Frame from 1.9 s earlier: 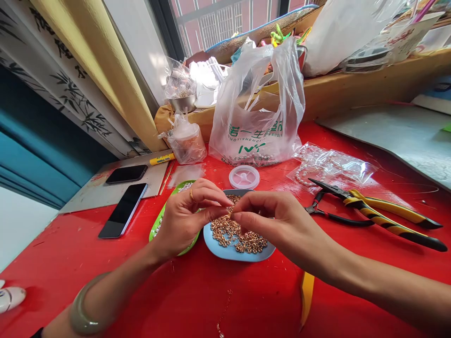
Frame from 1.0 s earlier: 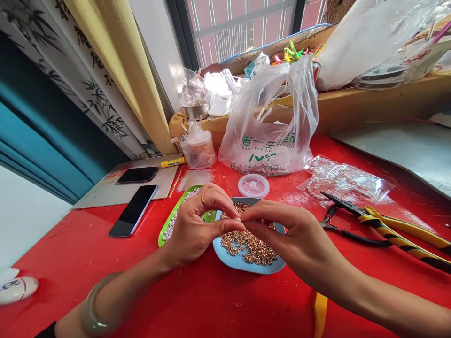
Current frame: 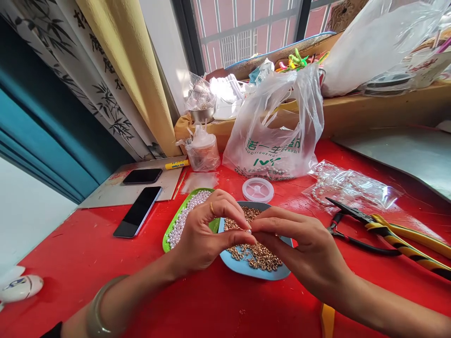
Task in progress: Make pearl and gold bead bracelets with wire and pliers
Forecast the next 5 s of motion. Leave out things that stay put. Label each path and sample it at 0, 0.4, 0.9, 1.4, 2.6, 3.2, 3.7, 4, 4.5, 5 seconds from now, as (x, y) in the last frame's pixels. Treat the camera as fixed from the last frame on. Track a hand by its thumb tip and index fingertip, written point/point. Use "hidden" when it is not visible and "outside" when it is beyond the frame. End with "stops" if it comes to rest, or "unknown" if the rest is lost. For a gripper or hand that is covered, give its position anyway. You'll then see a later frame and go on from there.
wire strand with pearl and gold beads: hidden hidden (244, 325) (247, 327) outside outside outside outside outside outside
left hand: (259, 241)/(249, 233) (253, 229)/(249, 223) (252, 230)/(254, 223) (250, 229)/(257, 227) (250, 229)/(256, 232) (249, 231)/(256, 225) (250, 228)/(256, 226) (245, 223)/(254, 222) (242, 209)/(247, 212) (233, 244)/(239, 249)
right hand: (254, 232)/(245, 239) (254, 229)/(248, 237) (263, 237)/(264, 256) (264, 239)/(267, 259) (264, 238)/(272, 259) (261, 229)/(257, 242) (247, 230)/(241, 234) (253, 220)/(243, 225) (252, 226)/(242, 228) (254, 225)/(245, 230)

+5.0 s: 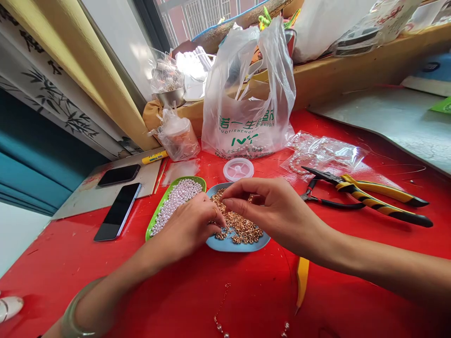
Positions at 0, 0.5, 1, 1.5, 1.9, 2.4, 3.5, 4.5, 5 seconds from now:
wire strand with pearl and gold beads: (225, 333) outside outside outside (219, 303) (221, 309) (225, 309) (205, 326) (206, 326)
small gold bead: hidden hidden hidden hidden (216, 193) (216, 205) (222, 211) hidden hidden
left hand: (217, 225)/(223, 228) (218, 224)/(222, 231) (220, 224)/(220, 227) (225, 219)/(226, 221) (216, 192)/(209, 191) (221, 207)/(207, 200) (224, 213)/(214, 208) (192, 201)/(198, 199) (191, 196)/(198, 196)
right hand: (226, 202)/(218, 209) (227, 202)/(217, 207) (228, 204)/(218, 209) (225, 203)/(219, 209) (224, 195)/(220, 199) (233, 211)/(233, 235) (234, 219)/(235, 238) (226, 197)/(223, 202) (226, 198)/(221, 202)

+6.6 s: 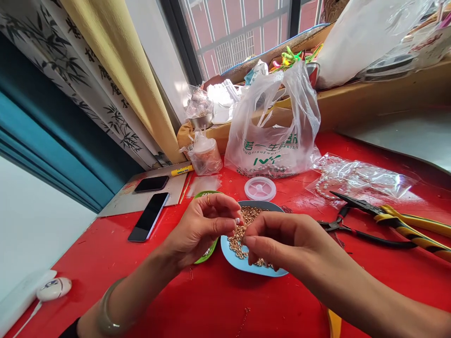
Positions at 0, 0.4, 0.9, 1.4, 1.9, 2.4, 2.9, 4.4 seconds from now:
wire strand with pearl and gold beads: (243, 322) (243, 320) (243, 320) (243, 318) (240, 319) (241, 323) outside outside
white pearl bead: (237, 221) (239, 225) (240, 224) (242, 227) (243, 231) (247, 229) hidden hidden
left hand: (244, 224)/(236, 210) (247, 229)/(239, 214) (246, 228)/(240, 207) (249, 234)/(244, 219) (249, 238)/(246, 224) (250, 238)/(249, 226) (245, 229)/(246, 231) outside
right hand: (244, 237)/(251, 250) (245, 237)/(251, 250) (245, 228)/(247, 244) (247, 229)/(244, 240) (247, 228)/(241, 238) (245, 231)/(241, 239) (243, 236)/(236, 239) (252, 219)/(248, 224)

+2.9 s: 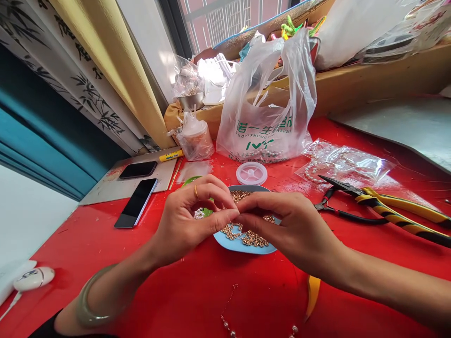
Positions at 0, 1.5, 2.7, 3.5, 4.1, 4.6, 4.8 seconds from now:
wire strand with pearl and gold beads: (232, 332) (233, 332) (227, 330) (232, 296) (228, 300) stops
small gold bead: hidden hidden hidden (233, 205) (238, 215) stops
left hand: (237, 211)/(238, 212) outside (235, 224)/(240, 226) (235, 205)/(226, 200) (239, 216)/(233, 209) stops
right hand: (235, 217)/(228, 221) (245, 200)/(240, 206) (242, 203)/(237, 209) (240, 219)/(244, 234) (244, 226)/(255, 242) stops

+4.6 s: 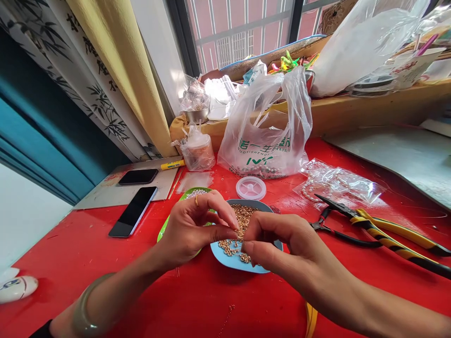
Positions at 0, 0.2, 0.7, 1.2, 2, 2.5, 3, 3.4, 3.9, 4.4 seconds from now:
wire strand with pearl and gold beads: (226, 321) (226, 321) (226, 322) (226, 321) (218, 336) outside outside outside outside outside
left hand: (239, 235)/(234, 227) (239, 234)/(234, 226) (239, 233)/(236, 227) (239, 235)/(237, 228) (231, 215)/(228, 197) (198, 216)/(200, 217) (201, 211)/(202, 214) (202, 218)/(206, 217) (205, 215)/(207, 217) (228, 216)/(224, 210)
right hand: (245, 242)/(255, 259) (244, 243)/(256, 261) (247, 244)/(257, 260) (246, 245)/(256, 261) (237, 230)/(239, 241) (241, 215)/(238, 197) (239, 216)/(235, 218) (241, 220)/(237, 227) (239, 223)/(235, 228) (245, 231)/(239, 241)

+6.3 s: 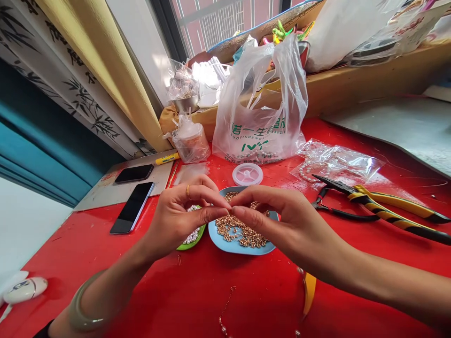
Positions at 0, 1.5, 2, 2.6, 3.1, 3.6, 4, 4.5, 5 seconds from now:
wire strand with pearl and gold beads: (226, 332) outside outside (240, 337) stops
left hand: (229, 211)/(232, 208) (217, 191)/(216, 196) (226, 223)/(231, 223) (223, 229)/(227, 230) (223, 227)/(229, 231) (225, 229)/(227, 228) (229, 231)/(233, 232) (232, 231)/(236, 237) (232, 217)/(232, 221)
right hand: (232, 208)/(224, 215) (236, 203)/(231, 210) (242, 190)/(235, 197) (239, 195)/(233, 199) (240, 198)/(233, 202) (238, 198)/(231, 203) stops

